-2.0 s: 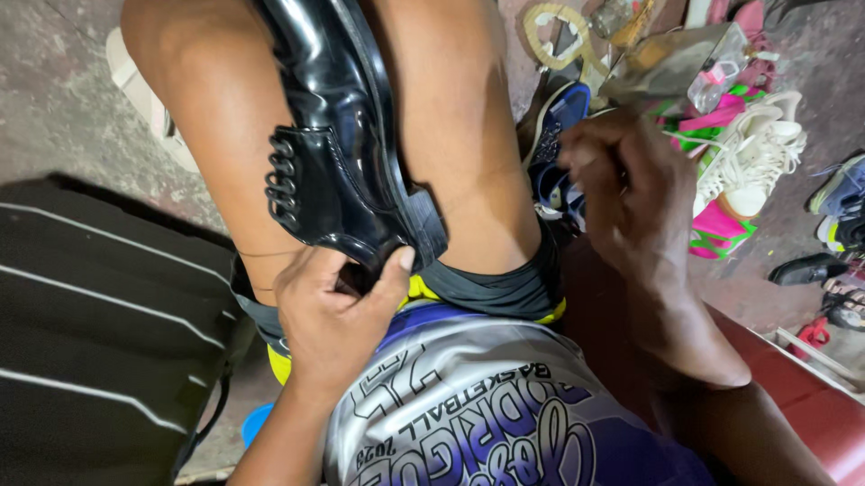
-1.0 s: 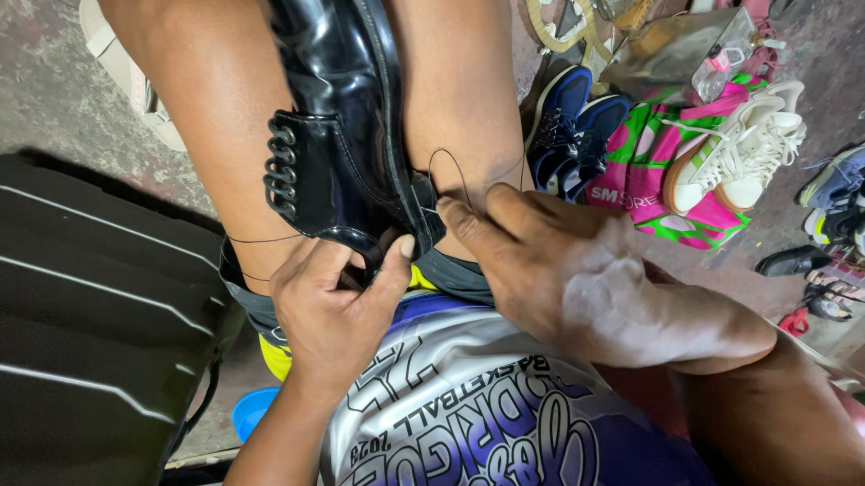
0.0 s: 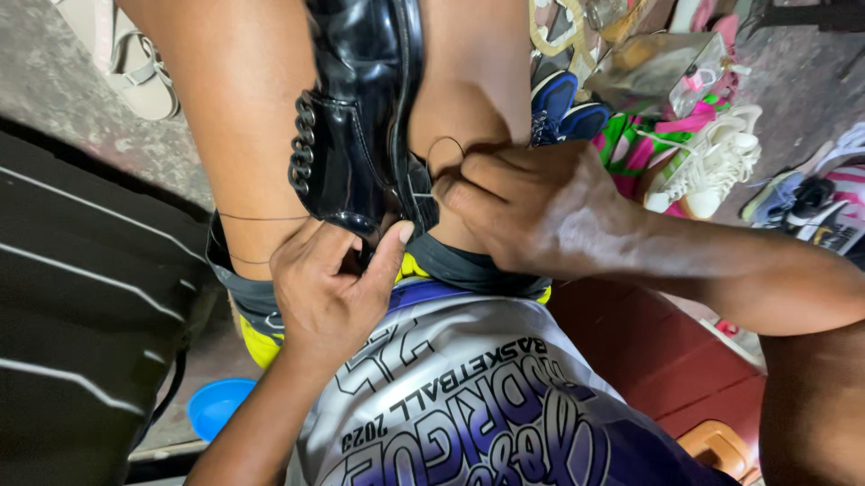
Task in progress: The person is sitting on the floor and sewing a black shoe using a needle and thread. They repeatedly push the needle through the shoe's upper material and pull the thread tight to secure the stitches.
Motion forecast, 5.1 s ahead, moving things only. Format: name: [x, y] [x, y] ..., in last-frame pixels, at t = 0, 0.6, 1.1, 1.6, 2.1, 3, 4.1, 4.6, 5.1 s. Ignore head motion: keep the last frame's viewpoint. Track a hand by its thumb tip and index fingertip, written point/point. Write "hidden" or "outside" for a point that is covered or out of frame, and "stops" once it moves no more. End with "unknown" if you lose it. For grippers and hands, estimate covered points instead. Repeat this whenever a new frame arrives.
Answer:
black leather lace-up shoe: [362, 115] [370, 119] [468, 85] [451, 81] [421, 87] [374, 118] [364, 111] [367, 105] [381, 94]
wooden-handled sewing awl: [449, 197] hidden hidden [556, 158] [530, 164] [487, 198] [471, 186] [513, 166] [553, 147]
black thread: [445, 143] [445, 143] [286, 268] [270, 226] [263, 201] [249, 210] [249, 209] [237, 201] [484, 147]
left hand: [406, 229]/[379, 226] [408, 233]/[368, 248] [172, 298]/[129, 277] [379, 293]/[349, 260] [395, 232]/[389, 222] [377, 229]/[371, 244] [379, 217]/[376, 222] [382, 221]/[369, 245] [385, 217]/[370, 221]
right hand: [480, 214]/[448, 186] [435, 199]/[450, 185] [524, 172]/[537, 166] [522, 172]/[534, 164] [490, 175]/[494, 177] [481, 187]/[489, 179] [490, 198]/[476, 178] [477, 205]/[485, 155] [527, 174]/[588, 141]

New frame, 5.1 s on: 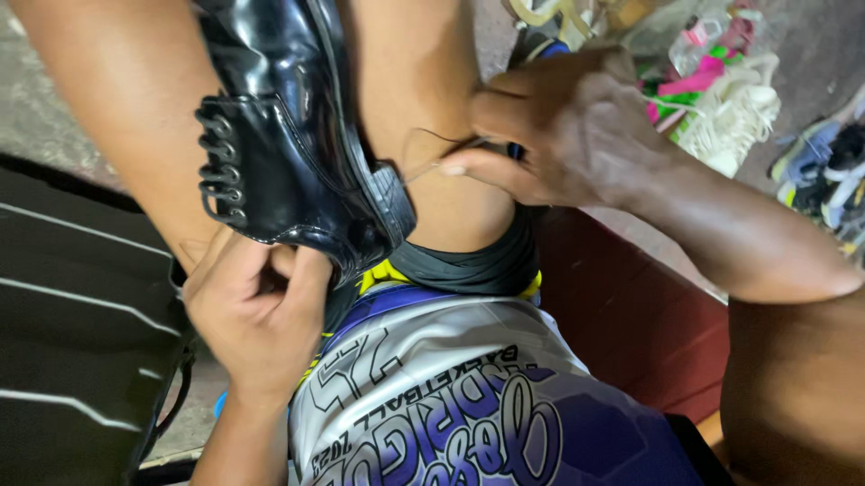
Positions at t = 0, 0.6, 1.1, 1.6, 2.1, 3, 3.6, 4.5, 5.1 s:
black leather lace-up shoe: [286, 121] [253, 125] [234, 129] [258, 120] [257, 132] [297, 133] [291, 136] [291, 146] [299, 149]
wooden-handled sewing awl: [473, 147] [509, 178] [543, 208] [502, 212] [478, 214] [432, 206] [454, 208] [444, 190] [429, 206]
black thread: [426, 151] [397, 168] [441, 225] [402, 178] [411, 111] [446, 104] [432, 193] [444, 99] [418, 115]
left hand: [311, 239]/[298, 244] [366, 221]/[362, 214] [377, 248]/[346, 181] [458, 275]/[334, 163] [463, 279]/[331, 153] [218, 271]/[195, 343] [324, 244]/[298, 239] [326, 242]/[314, 223] [329, 272]/[319, 251]
right hand: [452, 177]/[507, 136] [422, 263]/[447, 217] [503, 255]/[535, 241] [491, 156]/[492, 138] [524, 189]/[502, 161] [367, 261]/[383, 160] [420, 273]/[408, 132] [406, 216]/[421, 221] [405, 222]/[413, 218]

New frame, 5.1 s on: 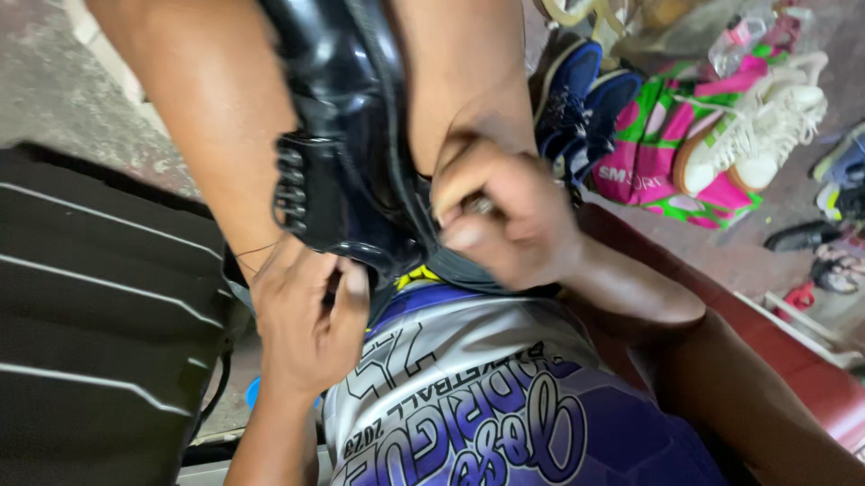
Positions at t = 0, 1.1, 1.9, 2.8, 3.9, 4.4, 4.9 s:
black leather lace-up shoe: [351, 142] [336, 133] [348, 132] [346, 129] [399, 93] [353, 108] [350, 123]
wooden-handled sewing awl: [480, 205] [447, 195] [437, 189] hidden [510, 140] [474, 168] [442, 186]
black thread: [466, 115] [255, 244] [255, 244] [255, 244] [374, 236] hidden hidden
left hand: [372, 264]/[363, 243] [402, 232]/[378, 215] [398, 224]/[371, 231] [394, 223]/[369, 214] [211, 339]/[252, 340] [351, 213]/[350, 217] [352, 230]/[346, 250]
right hand: [458, 220]/[460, 215] [478, 215]/[444, 182] [457, 191]/[432, 179] [400, 195]/[410, 177] [477, 165]/[483, 156] [435, 176]/[446, 171] [432, 193]/[449, 182]

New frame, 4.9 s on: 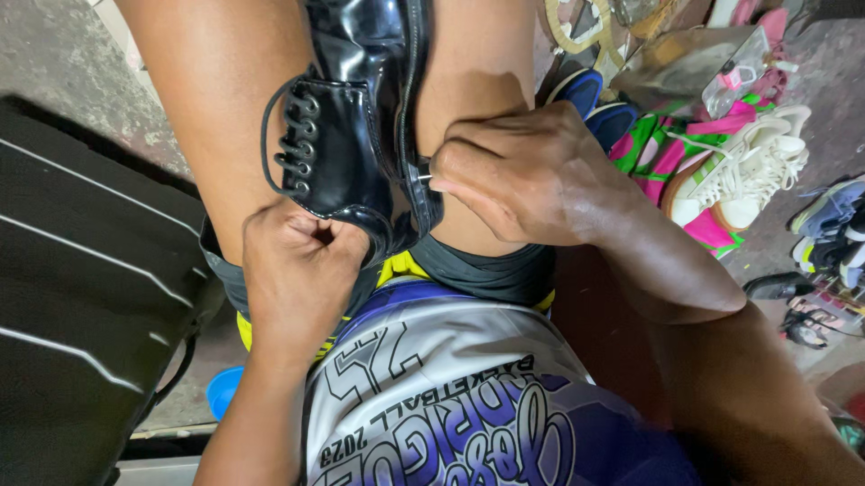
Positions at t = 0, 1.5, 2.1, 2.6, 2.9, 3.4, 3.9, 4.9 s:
black leather lace-up shoe: [362, 108] [373, 96] [351, 94] [349, 92] [348, 99] [357, 93] [384, 95] [373, 109]
wooden-handled sewing awl: [449, 178] [551, 185] [478, 193] [506, 218] [640, 80] [484, 232] [516, 208] [528, 210]
black thread: hidden [470, 179] [441, 188] [523, 127] [481, 158] [496, 137] [494, 152] [479, 182]
left hand: [352, 216]/[345, 235] [424, 240]/[396, 221] [400, 211]/[392, 197] [474, 244]/[444, 128] [490, 261]/[423, 124] [474, 250]/[429, 155] [374, 227]/[362, 240] [366, 213]/[328, 248]
right hand: [438, 184]/[457, 175] [496, 198]/[558, 176] [466, 216]/[475, 177] [467, 234]/[469, 209] [626, 79]/[642, 72] [510, 213]/[504, 172] [446, 256]/[476, 153] [476, 258]/[487, 119]

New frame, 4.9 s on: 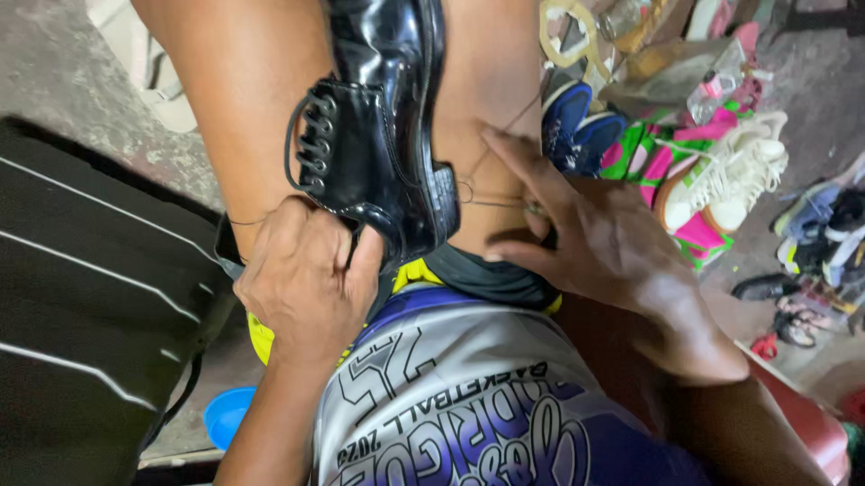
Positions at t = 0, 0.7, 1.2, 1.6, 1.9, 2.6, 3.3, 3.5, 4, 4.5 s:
black leather lace-up shoe: [378, 113] [378, 123] [418, 68] [385, 102] [356, 105] [344, 112] [356, 123] [355, 120] [354, 125] [353, 116]
wooden-handled sewing awl: [530, 205] [541, 187] [463, 230] [499, 188] [537, 146] [449, 186] [438, 176] [429, 175] [417, 185] [439, 168]
black thread: [480, 182] [474, 197] [506, 139] [487, 118] [473, 162] [251, 214] stops
left hand: [373, 214]/[337, 249] [377, 231]/[359, 237] [400, 237]/[377, 266] [422, 248]/[379, 232] [414, 226]/[381, 217] [406, 218]/[381, 204] [404, 217]/[375, 199] [397, 220]/[371, 212] [386, 216]/[363, 217] [390, 231]/[365, 219]
right hand: [481, 254]/[488, 119] [504, 206]/[518, 209] [414, 209]/[443, 218] [480, 175]/[484, 184] [554, 148]/[538, 138] [468, 197]/[435, 169] [463, 196]/[441, 181] [451, 187]/[431, 180] [427, 185]/[429, 180] [412, 178]/[422, 163]

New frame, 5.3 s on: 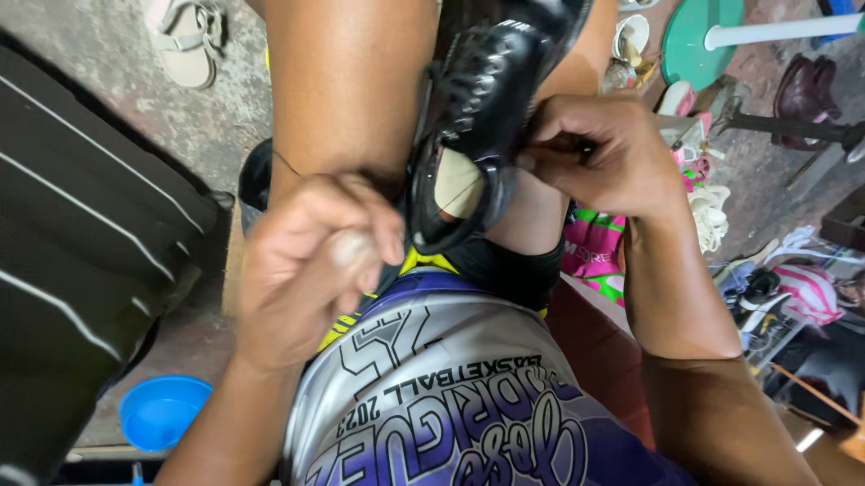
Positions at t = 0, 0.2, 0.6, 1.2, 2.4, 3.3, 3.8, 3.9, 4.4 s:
black leather lace-up shoe: [489, 94] [455, 89] [444, 89] [425, 96] [433, 87] [521, 34] [450, 54] [474, 61] [470, 77]
wooden-handled sewing awl: [568, 149] [529, 157] [502, 159] [500, 165] [546, 141] [550, 190] [557, 201] [531, 201] [728, 105]
black thread: [453, 196] [296, 177] [283, 168] [275, 177] [491, 158] [365, 172] [470, 209] [476, 193] [515, 142]
left hand: [378, 227]/[387, 230] [404, 187]/[408, 181] [411, 176]/[401, 193] [404, 189]/[407, 198] [412, 184]/[396, 191] [548, 206]/[549, 183] [530, 232]/[523, 122] [538, 235]/[523, 113] [551, 239]/[532, 96]
right hand: [529, 158]/[541, 151] [504, 164]/[505, 151] [507, 167]/[518, 162] [512, 179]/[510, 167] [522, 164]/[583, 136] [536, 204]/[550, 169] [534, 220]/[538, 199] [521, 217]/[527, 197] [711, 111]/[715, 87]

